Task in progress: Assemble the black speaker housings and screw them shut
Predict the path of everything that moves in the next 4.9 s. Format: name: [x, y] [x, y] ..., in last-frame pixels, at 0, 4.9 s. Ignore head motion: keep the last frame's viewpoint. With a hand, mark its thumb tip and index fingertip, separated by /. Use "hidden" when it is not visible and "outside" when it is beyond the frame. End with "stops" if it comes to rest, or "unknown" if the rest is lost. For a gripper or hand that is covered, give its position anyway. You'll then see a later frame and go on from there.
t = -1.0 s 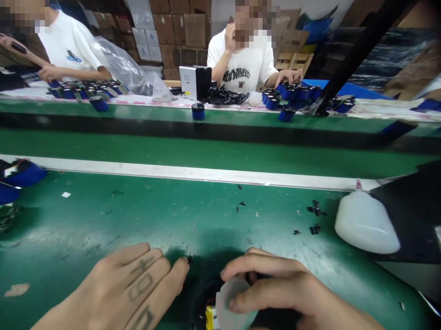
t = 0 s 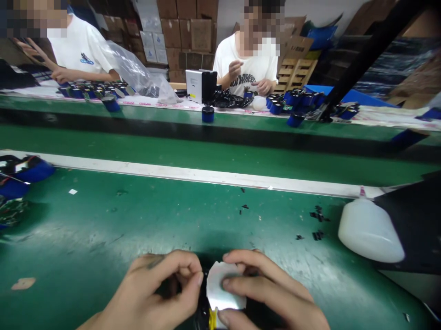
black round speaker housing: [205, 307] [216, 299]

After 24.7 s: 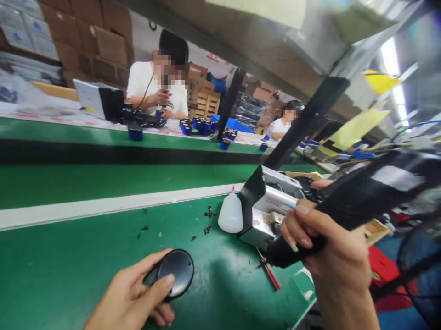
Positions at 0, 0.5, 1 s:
black electric screwdriver: [355, 202] [261, 223] hidden
right hand: [294, 204]/[309, 184] [209, 217]/[230, 195] unknown

